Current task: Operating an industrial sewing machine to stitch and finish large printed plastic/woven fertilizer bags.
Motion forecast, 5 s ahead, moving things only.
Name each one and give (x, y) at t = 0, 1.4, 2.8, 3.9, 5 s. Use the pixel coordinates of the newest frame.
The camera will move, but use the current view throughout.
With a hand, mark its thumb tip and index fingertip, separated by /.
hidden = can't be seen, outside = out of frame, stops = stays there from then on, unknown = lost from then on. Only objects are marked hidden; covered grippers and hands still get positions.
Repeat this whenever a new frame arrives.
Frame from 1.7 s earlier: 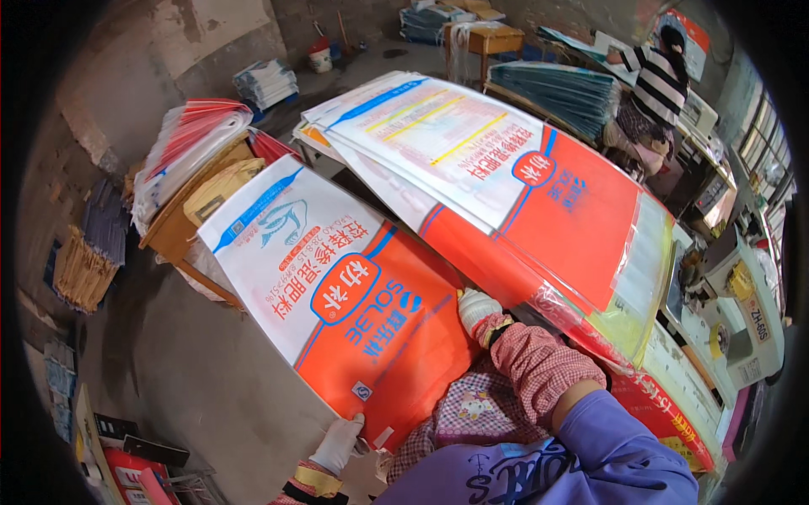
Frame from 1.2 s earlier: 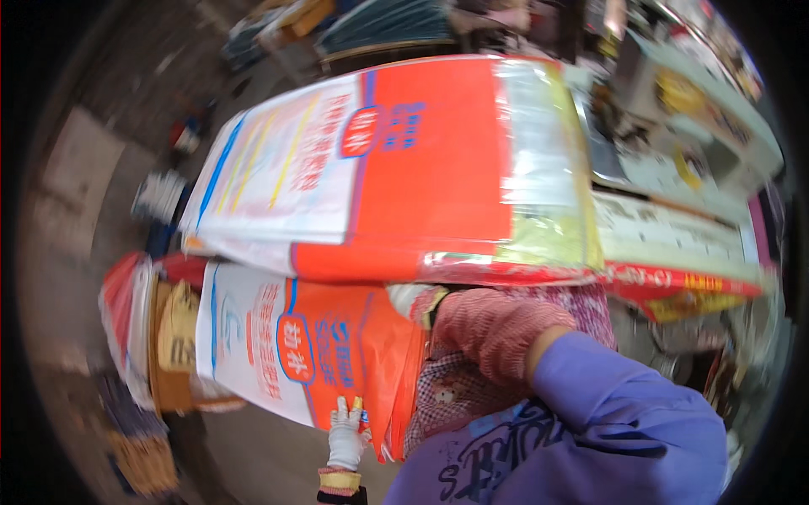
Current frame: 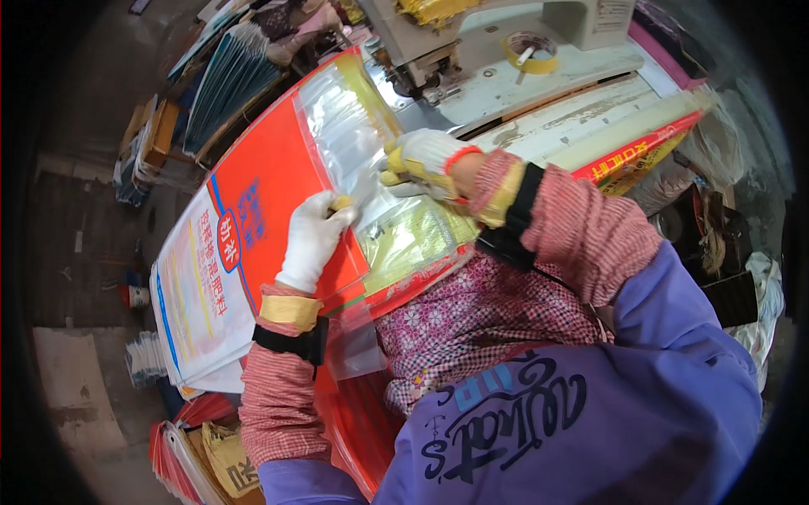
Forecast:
red and white fertilizer bag with clear liner: (247, 234) (247, 250) (259, 313) (278, 274) (346, 302)
left hand: (352, 213)/(345, 211) (198, 303)/(191, 310) (226, 150)/(228, 147) (250, 26)/(237, 30) (357, 91)/(364, 84)
right hand: (387, 167)/(377, 163) (273, 246)/(271, 242) (283, 288)/(269, 256) (441, 185)/(446, 159) (530, 252)/(523, 234)

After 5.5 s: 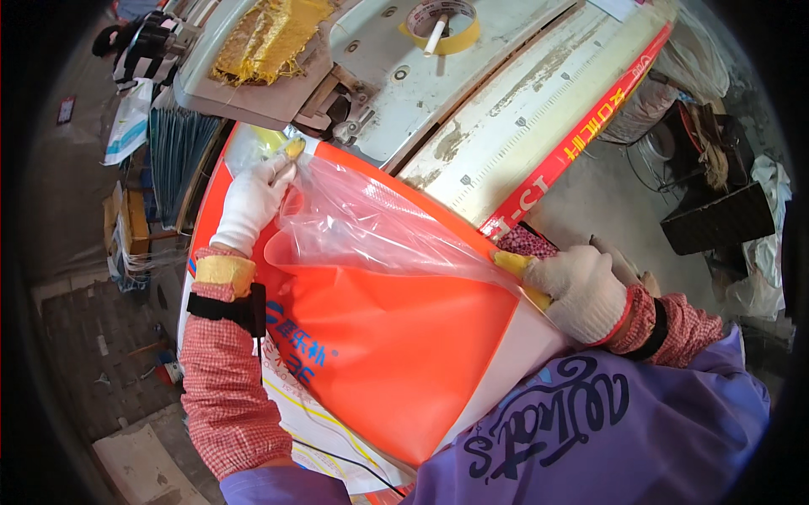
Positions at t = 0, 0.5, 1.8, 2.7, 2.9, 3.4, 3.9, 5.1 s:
red and white fertilizer bag with clear liner: (360, 347) (302, 280) (247, 258) (250, 263) (255, 307) (249, 321) (244, 261) (203, 233)
left hand: (288, 167)/(294, 152) (221, 119)/(224, 113) (381, 398)/(312, 391) (370, 433)/(344, 421) (385, 460)/(374, 462) (195, 312)/(148, 288) (488, 390)/(479, 382) (325, 186)/(319, 189)
right hand: (517, 286)/(505, 266) (375, 207)/(368, 197) (350, 181)/(335, 168) (357, 212)/(356, 197) (343, 210)/(341, 195) (331, 209)/(332, 206) (320, 207)/(324, 206) (353, 203)/(342, 196)

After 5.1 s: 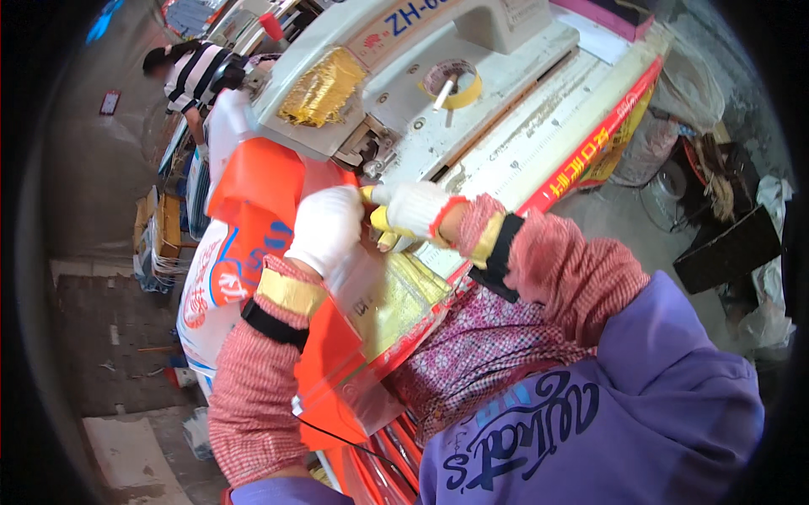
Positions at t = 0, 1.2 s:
red and white fertilizer bag with clear liner: (250, 234) (197, 252)
left hand: (354, 211)/(349, 213) (157, 318)/(149, 305)
right hand: (375, 226)/(367, 221) (348, 205)/(335, 185)

